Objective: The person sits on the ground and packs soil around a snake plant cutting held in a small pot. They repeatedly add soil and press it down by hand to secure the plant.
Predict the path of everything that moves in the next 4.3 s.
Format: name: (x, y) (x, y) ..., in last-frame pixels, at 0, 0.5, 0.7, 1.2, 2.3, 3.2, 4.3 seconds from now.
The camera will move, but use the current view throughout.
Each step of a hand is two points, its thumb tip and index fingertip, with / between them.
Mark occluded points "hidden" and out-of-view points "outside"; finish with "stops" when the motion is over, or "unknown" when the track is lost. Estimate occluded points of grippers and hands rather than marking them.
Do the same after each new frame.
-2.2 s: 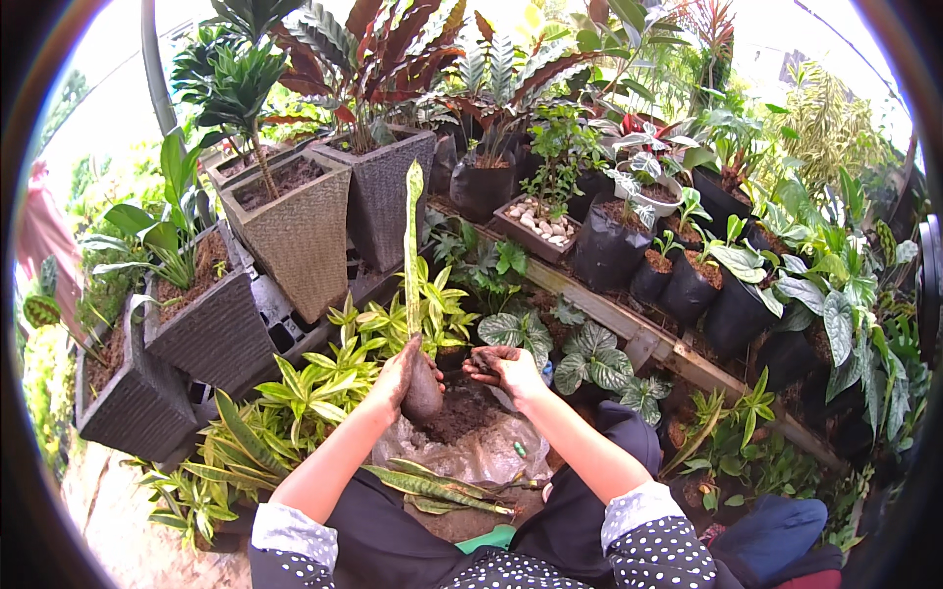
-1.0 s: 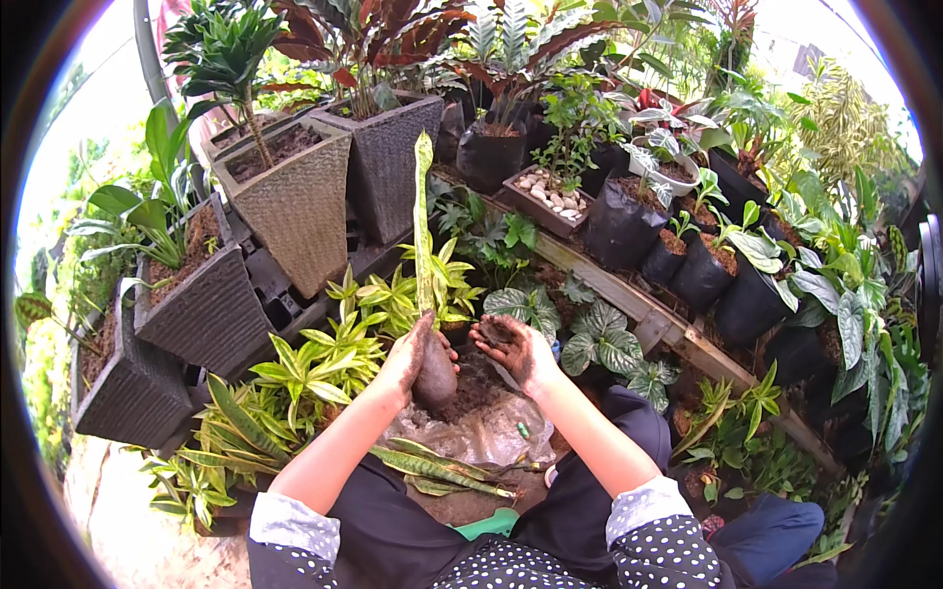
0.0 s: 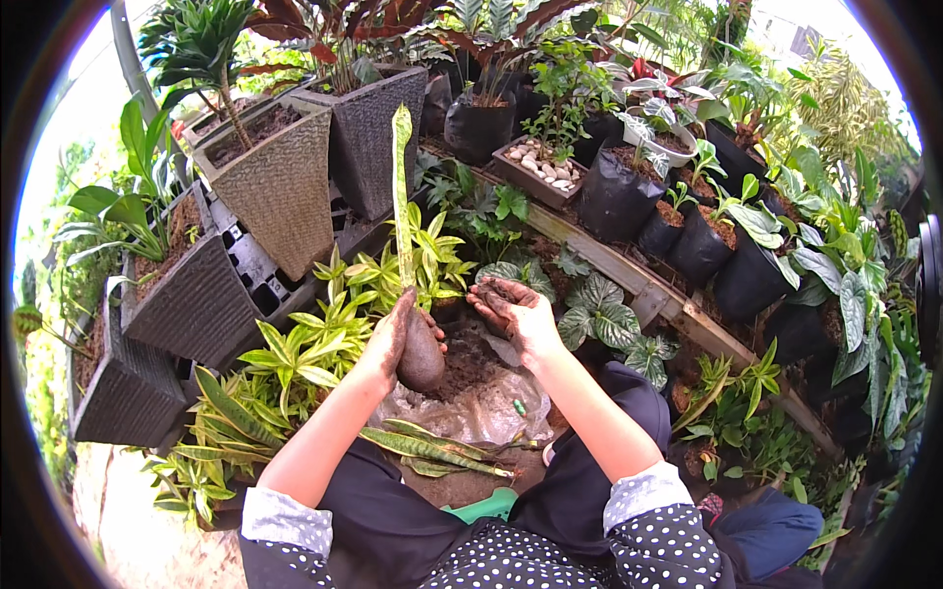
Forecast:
right hand: (493, 295)/(487, 279) (500, 284)/(495, 273) (504, 277)/(493, 269) (493, 280)/(488, 273) (502, 278)/(489, 282) (495, 300)/(486, 276) (502, 288)/(495, 286)

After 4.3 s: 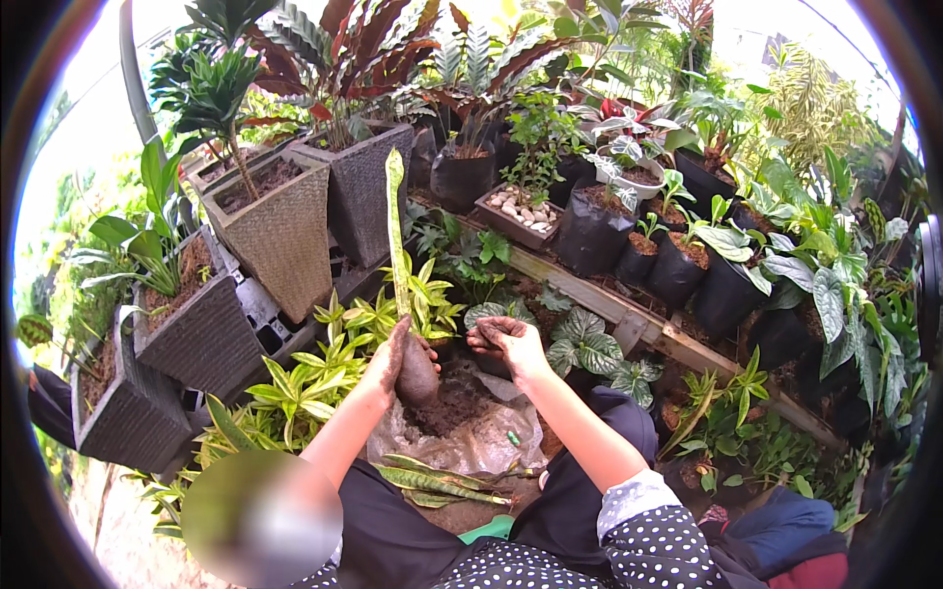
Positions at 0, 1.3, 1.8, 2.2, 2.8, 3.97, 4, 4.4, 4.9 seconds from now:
snake plant cutting with soil ball: (401, 280) (426, 379) (453, 385) (445, 383) (442, 380) (433, 405) stops
left hand: (406, 316)/(421, 345) (446, 389)/(461, 397) (475, 397)/(483, 402) (468, 396)/(474, 399) (462, 392)/(468, 396) (447, 397)/(457, 393) stops
right hand: (484, 321)/(478, 321) (557, 425)/(538, 411) (503, 441)/(515, 407) (544, 427)/(531, 391) (522, 443)/(530, 397) unknown

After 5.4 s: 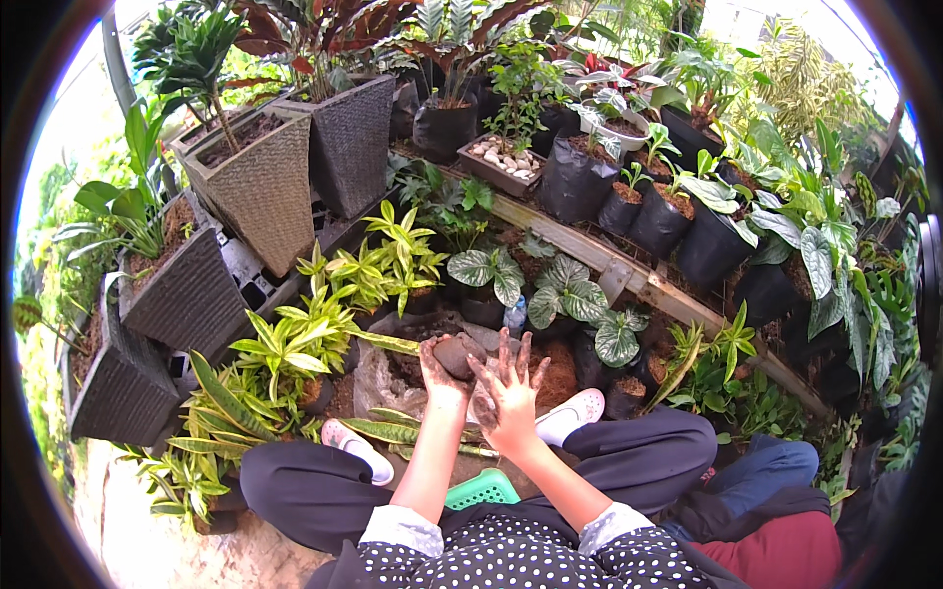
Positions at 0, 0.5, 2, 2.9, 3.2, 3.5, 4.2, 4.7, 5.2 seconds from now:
snake plant cutting with soil ball: (405, 346) (418, 321) (390, 309) (378, 275) (419, 238) (424, 236) (448, 229) (434, 236) (427, 240)
left hand: (431, 339)/(443, 340) (449, 337)/(460, 341) (432, 325)/(441, 333) (434, 330)/(449, 338) (396, 338)/(407, 304) (428, 334)/(457, 332) (431, 326)/(468, 319) (438, 324)/(458, 324) (431, 329)/(452, 330)
right hand: (470, 393)/(474, 352) (492, 378)/(491, 348) (447, 365)/(443, 355) (461, 369)/(483, 323) (488, 328)/(455, 329) (486, 332)/(489, 312) (507, 318)/(487, 303) (476, 351)/(469, 322) (453, 367)/(454, 329)

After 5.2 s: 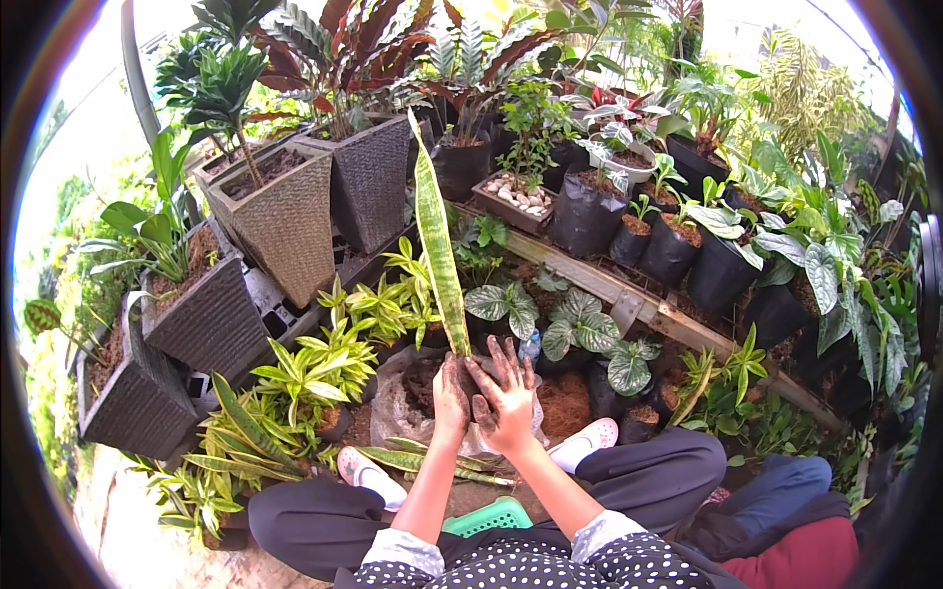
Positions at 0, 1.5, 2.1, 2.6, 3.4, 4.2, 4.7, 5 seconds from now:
snake plant cutting with soil ball: (445, 275) (454, 296) (444, 283) (434, 289) (424, 300) (428, 287) (424, 283) (422, 297)
left hand: (449, 360)/(469, 361) (470, 358)/(484, 371) (473, 353)/(492, 357) (461, 354)/(480, 362) (450, 345)/(472, 355) (455, 343)/(481, 353) (452, 344)/(472, 356) (444, 343)/(473, 354)
right hand: (470, 396)/(471, 360) (523, 378)/(500, 364) (521, 375)/(496, 376) (498, 381)/(483, 382) (494, 385)/(488, 380) (535, 365)/(526, 345) (482, 397)/(483, 377) (471, 402)/(470, 370)

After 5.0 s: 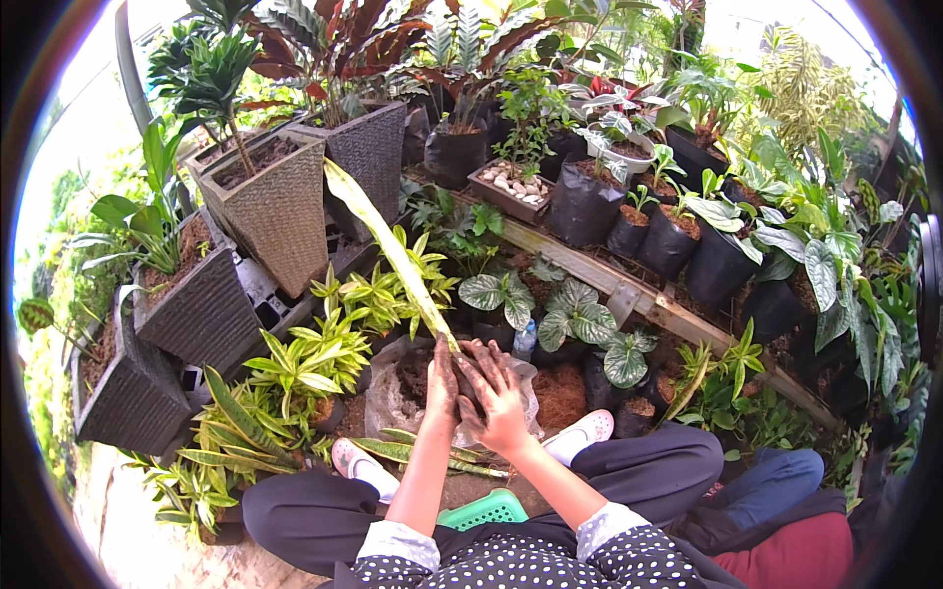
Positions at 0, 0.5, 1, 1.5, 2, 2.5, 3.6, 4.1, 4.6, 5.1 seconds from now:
snake plant cutting with soil ball: (414, 287) (412, 280) (394, 316) (385, 312) (403, 282) (426, 273) (367, 320) (364, 336) (358, 355) (350, 366)
left hand: (437, 334)/(467, 345) (432, 340)/(474, 338) (445, 347)/(473, 343) (432, 338)/(461, 350) (441, 340)/(462, 349) (450, 347)/(476, 359) (394, 328)/(417, 334) (397, 350)/(426, 360) (378, 351)/(405, 357) (370, 360)/(401, 362)
right hand: (465, 395)/(464, 362) (494, 371)/(483, 344) (497, 368)/(486, 358) (475, 380)/(478, 355) (491, 359)/(480, 338) (511, 340)/(486, 338) (512, 371)/(480, 353) (496, 379)/(476, 382) (504, 365)/(479, 368) (518, 365)/(492, 359)

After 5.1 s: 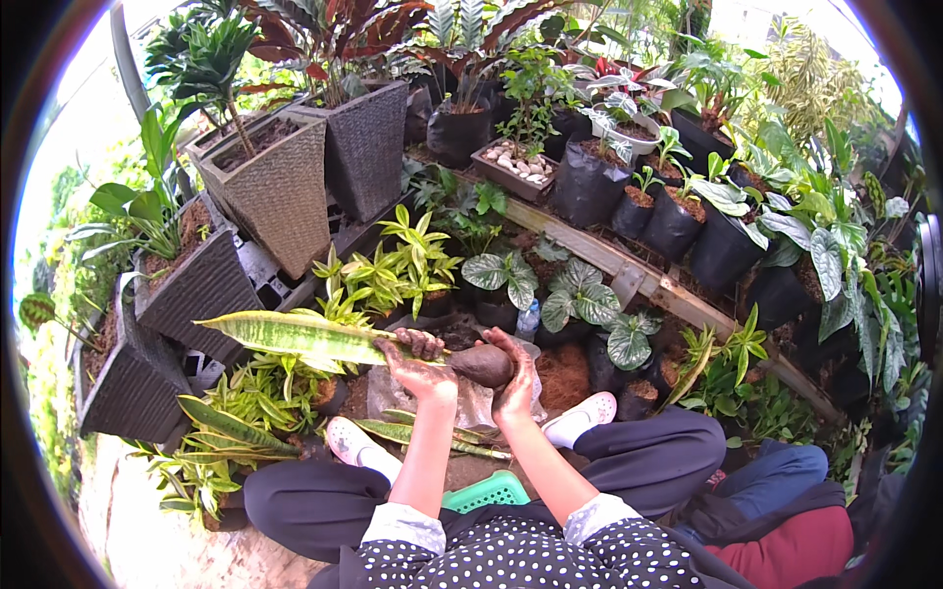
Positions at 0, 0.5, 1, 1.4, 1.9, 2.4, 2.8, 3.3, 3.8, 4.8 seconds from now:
snake plant cutting with soil ball: (354, 345) (354, 323) (382, 277) (438, 262) (452, 273) (487, 239) (467, 270) (451, 270) (445, 277) (467, 258)
left hand: (374, 339)/(405, 340) (378, 321)/(411, 327) (402, 291)/(433, 315) (444, 280)/(464, 313) (456, 284)/(471, 318) (425, 306)/(464, 297) (470, 330)/(495, 340) (446, 325)/(475, 314) (444, 334)/(468, 325) (458, 348)/(457, 332)
right hand: (523, 344)/(497, 338) (517, 334)/(491, 335) (490, 352)/(466, 353) (490, 333)/(461, 350) (504, 334)/(458, 367) (518, 334)/(472, 354) (523, 322)/(534, 304) (494, 337)/(487, 336) (458, 358)/(475, 317) (478, 337)/(467, 352)

